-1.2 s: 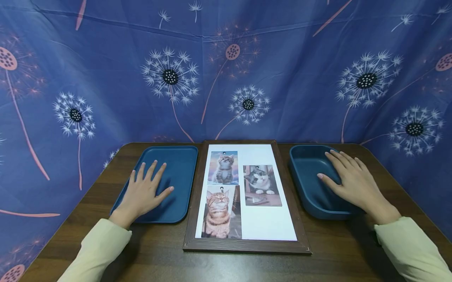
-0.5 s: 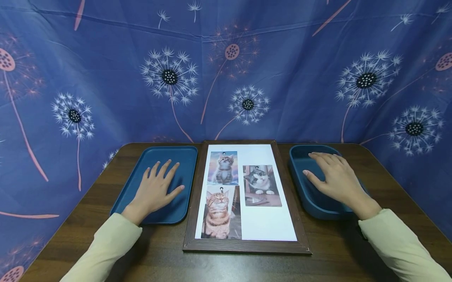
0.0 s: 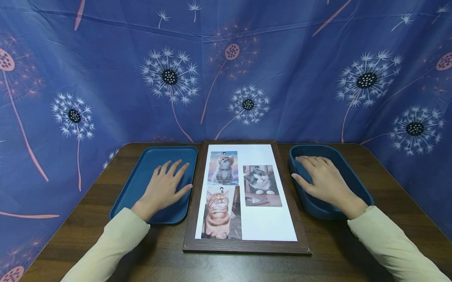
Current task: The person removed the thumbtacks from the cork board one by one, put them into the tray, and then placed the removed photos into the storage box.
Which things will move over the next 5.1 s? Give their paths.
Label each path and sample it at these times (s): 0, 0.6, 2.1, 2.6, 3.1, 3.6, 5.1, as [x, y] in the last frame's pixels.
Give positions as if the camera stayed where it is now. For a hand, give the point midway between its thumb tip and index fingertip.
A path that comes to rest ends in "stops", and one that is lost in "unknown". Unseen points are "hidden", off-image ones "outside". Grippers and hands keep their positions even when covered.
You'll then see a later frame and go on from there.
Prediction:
left hand: [193, 176] [205, 175] [231, 172] [240, 171] [247, 168] [253, 169] [263, 168]
right hand: [301, 168] [287, 173] [268, 190] [268, 193] stops

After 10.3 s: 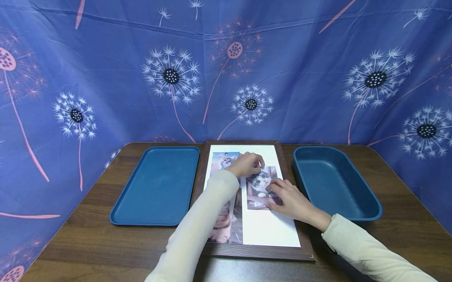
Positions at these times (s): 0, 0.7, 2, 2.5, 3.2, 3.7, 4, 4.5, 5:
small thumbtack: [259, 165] [254, 167] [225, 162] [211, 163] [194, 163] hidden hidden hidden hidden
left hand: [267, 170] [261, 170] [229, 163] [214, 163] [197, 163] [194, 166] stops

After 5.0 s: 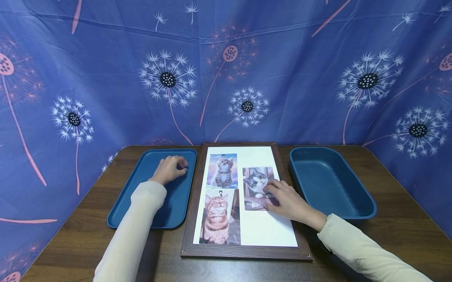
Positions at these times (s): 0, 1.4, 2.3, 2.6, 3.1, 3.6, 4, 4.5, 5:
left hand: [190, 169] [218, 164] [240, 169] [245, 170] [252, 171] stops
right hand: [268, 199] [268, 200] [268, 200] [268, 200] [268, 199] [268, 200] [267, 199] [269, 193] [278, 182]

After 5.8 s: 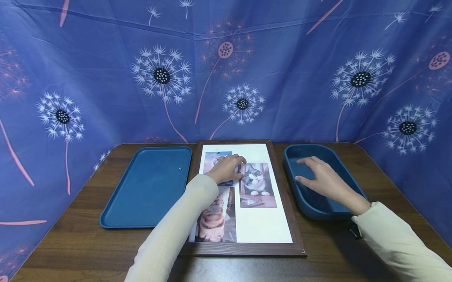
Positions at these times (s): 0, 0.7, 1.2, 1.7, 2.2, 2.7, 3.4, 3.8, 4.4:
gray and white cat photo: [257, 185] [257, 185] [257, 184] [257, 183] [258, 182] [258, 182] [258, 180] [259, 177] [268, 167]
left hand: [249, 170] [249, 170] [250, 169] [250, 167] [251, 164] [251, 163] [253, 159] [253, 155] [261, 147]
right hand: [303, 171] [331, 168] [346, 165] [354, 170] stops

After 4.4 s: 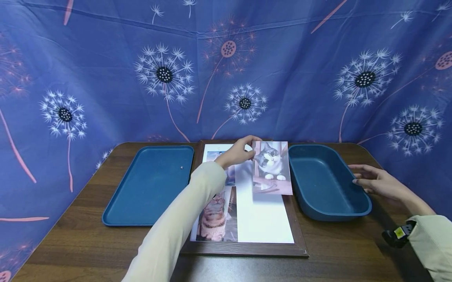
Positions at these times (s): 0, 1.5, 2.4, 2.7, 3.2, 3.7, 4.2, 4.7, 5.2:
gray and white cat photo: [271, 168] [308, 172] [312, 183] [322, 191] stops
left hand: [264, 146] [297, 152] [305, 162] [305, 163] [302, 163] [291, 162] [273, 161] [260, 159] [247, 159]
right hand: [357, 173] [358, 174] [358, 174] [357, 175] [358, 174] [358, 174] [358, 173] [356, 168] [345, 163]

